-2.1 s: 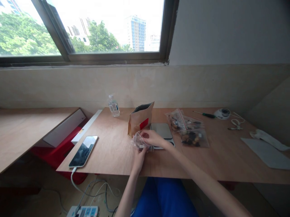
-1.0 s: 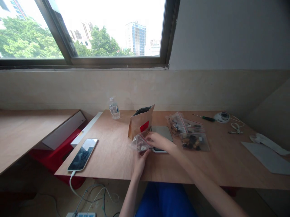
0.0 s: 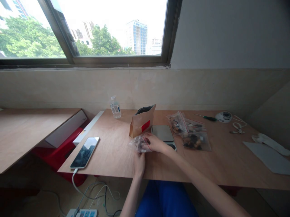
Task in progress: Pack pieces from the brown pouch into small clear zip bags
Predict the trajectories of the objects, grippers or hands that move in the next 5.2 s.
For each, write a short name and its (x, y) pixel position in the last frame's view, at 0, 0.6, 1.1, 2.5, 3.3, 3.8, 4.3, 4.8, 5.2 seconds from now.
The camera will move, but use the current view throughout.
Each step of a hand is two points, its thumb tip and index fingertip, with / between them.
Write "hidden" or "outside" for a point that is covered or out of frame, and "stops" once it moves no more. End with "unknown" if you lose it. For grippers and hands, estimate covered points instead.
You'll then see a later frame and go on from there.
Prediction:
small clear zip bag with red seal: (140, 143) (140, 142) (140, 141) (142, 140) (148, 138) (146, 138) (145, 138) (143, 137) (142, 137)
dark brown dried piece: hidden (147, 132) (142, 109) hidden hidden hidden hidden hidden hidden
pale dried slice: hidden hidden hidden hidden (149, 139) (149, 129) (150, 118) (150, 106) (140, 109)

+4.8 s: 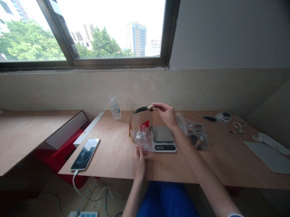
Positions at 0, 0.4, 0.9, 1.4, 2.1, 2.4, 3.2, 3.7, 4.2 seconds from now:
small clear zip bag with red seal: (143, 138) (143, 138) (143, 139) (143, 139) (150, 149) (148, 152) (134, 155) (128, 157) (128, 156)
small clear zip bag with red seal: (182, 122) (182, 122) (182, 122) (182, 122) (182, 122) (182, 122) (180, 121) (182, 114) (155, 140)
pale dried slice: (150, 107) (140, 110) hidden hidden hidden hidden hidden hidden hidden
left hand: (141, 147)/(143, 148) (141, 147)/(143, 148) (142, 147)/(143, 149) (142, 147)/(144, 148) (140, 146)/(144, 143) (144, 140)/(143, 140) (137, 148)/(134, 141) (140, 148)/(137, 143) (153, 145)/(155, 153)
right hand: (154, 108)/(153, 105) (143, 109)/(139, 109) (140, 110)/(139, 108) (146, 124)/(148, 119) (155, 138)/(155, 138) (146, 148)/(148, 141) (186, 122)/(188, 121) (182, 120)/(180, 121) (156, 145)/(153, 150)

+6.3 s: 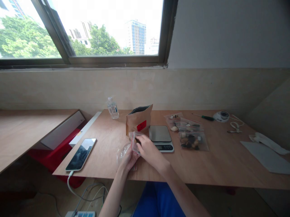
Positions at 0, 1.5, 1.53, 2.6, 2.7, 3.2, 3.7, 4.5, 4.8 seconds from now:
small clear zip bag with red seal: (135, 143) (140, 143) (140, 143) (138, 143) (137, 143) (141, 144) (140, 141) stops
small brown dried piece: (138, 141) (137, 110) (137, 110) hidden hidden hidden hidden hidden hidden
left hand: (135, 145)/(136, 139) (134, 142)/(138, 138) (134, 142)/(138, 137) (134, 153)/(138, 139) (135, 154)/(138, 139) (140, 152)/(138, 138) (138, 147)/(138, 138) stops
right hand: (138, 143)/(131, 138) (139, 110)/(136, 107) (139, 109)/(136, 106) (138, 110)/(135, 109) (139, 110)/(136, 107) (147, 132)/(142, 134) (144, 152)/(138, 146) (141, 148)/(138, 144) (140, 147)/(138, 142)

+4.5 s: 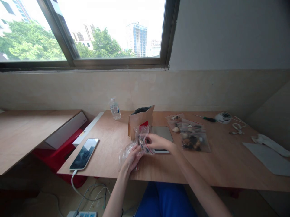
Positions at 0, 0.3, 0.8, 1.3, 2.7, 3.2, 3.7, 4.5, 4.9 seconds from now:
small dark dried piece: hidden (146, 138) (147, 136) (147, 135) (138, 111) hidden hidden hidden hidden
round tan dried piece: hidden hidden hidden hidden hidden hidden hidden (148, 136) (148, 125)
right hand: (143, 148)/(140, 144) (143, 146)/(140, 142) (145, 140)/(144, 137) (146, 139)/(145, 135) (138, 112)/(136, 113) (145, 124)/(144, 128) (143, 140)/(142, 139) (147, 135)/(145, 134) (148, 120)/(148, 117)

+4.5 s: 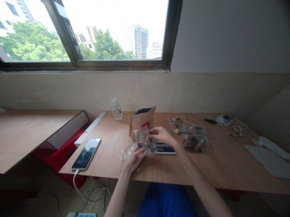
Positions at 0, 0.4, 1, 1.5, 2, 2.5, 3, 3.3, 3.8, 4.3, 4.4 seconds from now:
round tan dried piece: (150, 137) (150, 126) (141, 111) hidden hidden hidden hidden hidden hidden hidden hidden
long dark dried piece: hidden hidden hidden hidden hidden hidden hidden hidden hidden (156, 138) (160, 134)
right hand: (148, 136)/(147, 135) (150, 121)/(150, 118) (143, 111)/(139, 109) (154, 125)/(150, 125) (150, 151)/(147, 149) (149, 147)/(150, 145) (145, 142)/(143, 139) (144, 145)/(140, 143) (144, 145)/(143, 145) (153, 136)/(152, 135) (158, 131)/(157, 129)

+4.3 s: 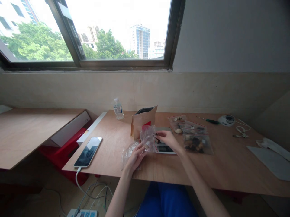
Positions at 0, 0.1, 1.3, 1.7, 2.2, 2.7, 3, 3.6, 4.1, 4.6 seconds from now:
small clear zip bag with red seal: (149, 139) (148, 139) (147, 140) (146, 138) (148, 139) (148, 138) (148, 138) (148, 139) (148, 139) (161, 136)
long dark dried piece: (157, 138) (161, 134) (143, 113) hidden hidden hidden hidden hidden hidden hidden
thin tan dried sliver: hidden hidden hidden hidden hidden (159, 132) (149, 106) (144, 109) hidden hidden
left hand: (145, 147)/(146, 141) (145, 147)/(146, 140) (144, 147)/(145, 140) (143, 148)/(144, 139) (145, 148)/(143, 139) (145, 149)/(145, 140) (145, 149)/(145, 140) (145, 148)/(145, 140) (145, 148)/(145, 140) (150, 150)/(152, 142)
right hand: (155, 136)/(154, 134) (160, 131)/(159, 128) (146, 113)/(142, 111) (159, 117)/(156, 116) (145, 145)/(143, 146) (161, 129)/(160, 129) (153, 106)/(152, 106) (145, 108)/(143, 108) (150, 109)/(148, 108) (170, 126)/(168, 129)

